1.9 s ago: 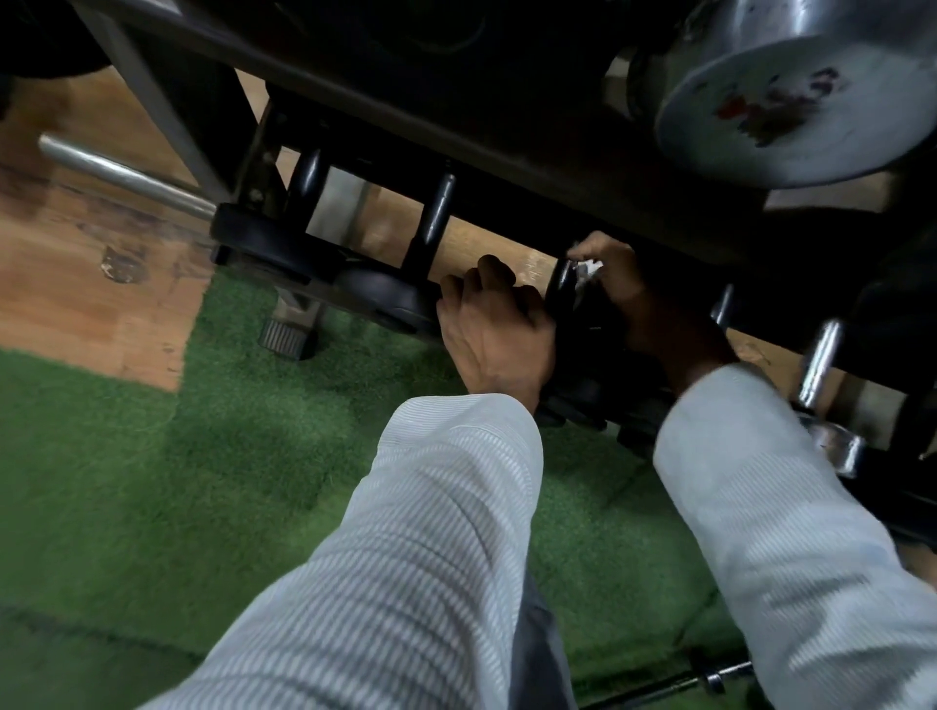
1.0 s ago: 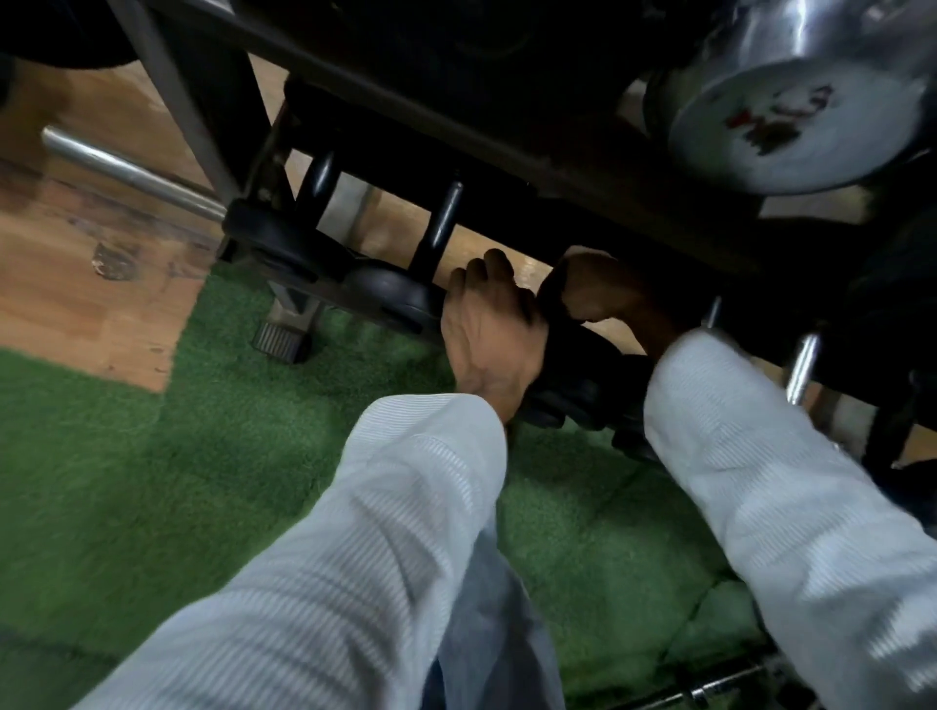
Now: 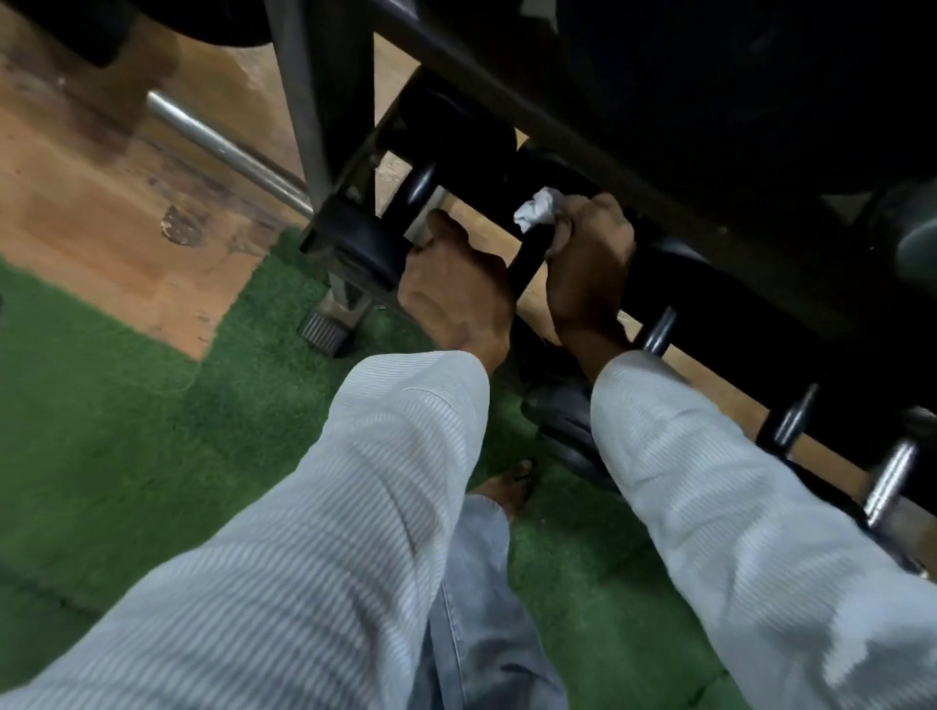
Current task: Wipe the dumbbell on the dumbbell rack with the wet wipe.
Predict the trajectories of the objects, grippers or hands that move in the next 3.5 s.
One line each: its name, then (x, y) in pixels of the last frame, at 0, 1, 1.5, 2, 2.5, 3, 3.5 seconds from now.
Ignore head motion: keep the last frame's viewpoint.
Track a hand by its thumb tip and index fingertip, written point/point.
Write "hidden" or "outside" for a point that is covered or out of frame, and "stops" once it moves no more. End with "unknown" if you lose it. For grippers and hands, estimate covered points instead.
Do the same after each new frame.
crumpled white wet wipe: (536, 209) (526, 236) (521, 247) (521, 247) (567, 208) hidden hidden

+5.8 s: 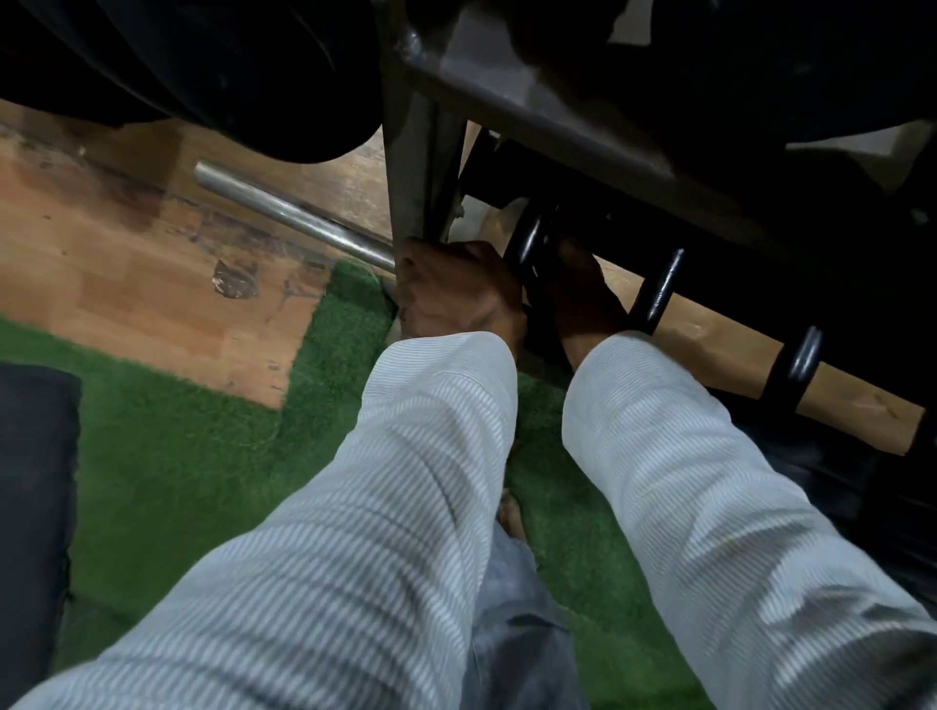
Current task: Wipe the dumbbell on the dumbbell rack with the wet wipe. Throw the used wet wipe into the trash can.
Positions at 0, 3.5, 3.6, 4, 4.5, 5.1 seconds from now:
crumpled white wet wipe: hidden hidden (543, 272) (479, 269) (355, 262) (59, 247)

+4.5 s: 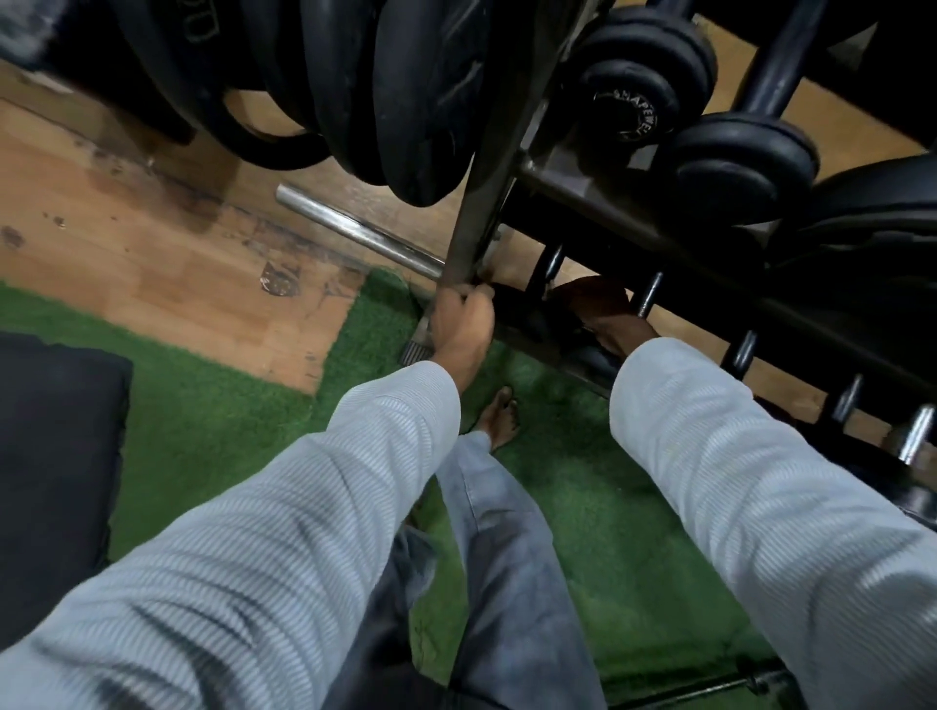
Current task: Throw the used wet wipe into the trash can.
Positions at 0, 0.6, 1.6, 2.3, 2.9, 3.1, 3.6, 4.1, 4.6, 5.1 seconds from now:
crumpled white wet wipe: (463, 273) (346, 259) outside outside outside outside outside outside outside outside
black trash can lid: (26, 26) (26, 26) (26, 26) (26, 26) (26, 26) (26, 26) (26, 26) (26, 26) outside outside
left hand: (488, 297)/(486, 296) (271, 293)/(272, 303) outside outside outside outside outside outside outside outside
right hand: (549, 302)/(555, 302) (345, 286)/(348, 284) outside outside outside outside outside outside outside outside

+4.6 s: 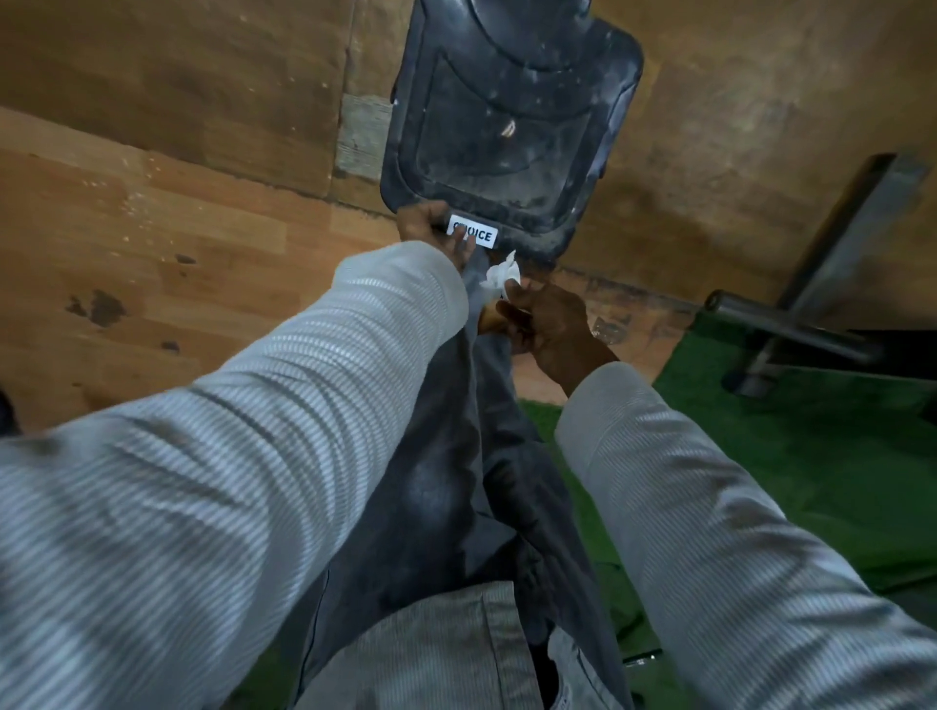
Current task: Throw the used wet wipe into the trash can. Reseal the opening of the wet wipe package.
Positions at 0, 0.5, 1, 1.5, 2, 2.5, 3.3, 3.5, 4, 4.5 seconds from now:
crumpled white wet wipe: (502, 274) (513, 259) (541, 231) hidden hidden hidden hidden hidden hidden hidden
black trash can lid: (509, 123) (517, 71) (529, 102) stops
left hand: (447, 222)/(459, 225) (459, 95)/(475, 125) (490, 238)/(488, 257) (725, 326)/(727, 346) outside outside outside outside outside outside
right hand: (504, 289)/(508, 292) (514, 267)/(513, 282) (560, 265)/(541, 259) (814, 360)/(764, 322) outside outside outside outside outside outside

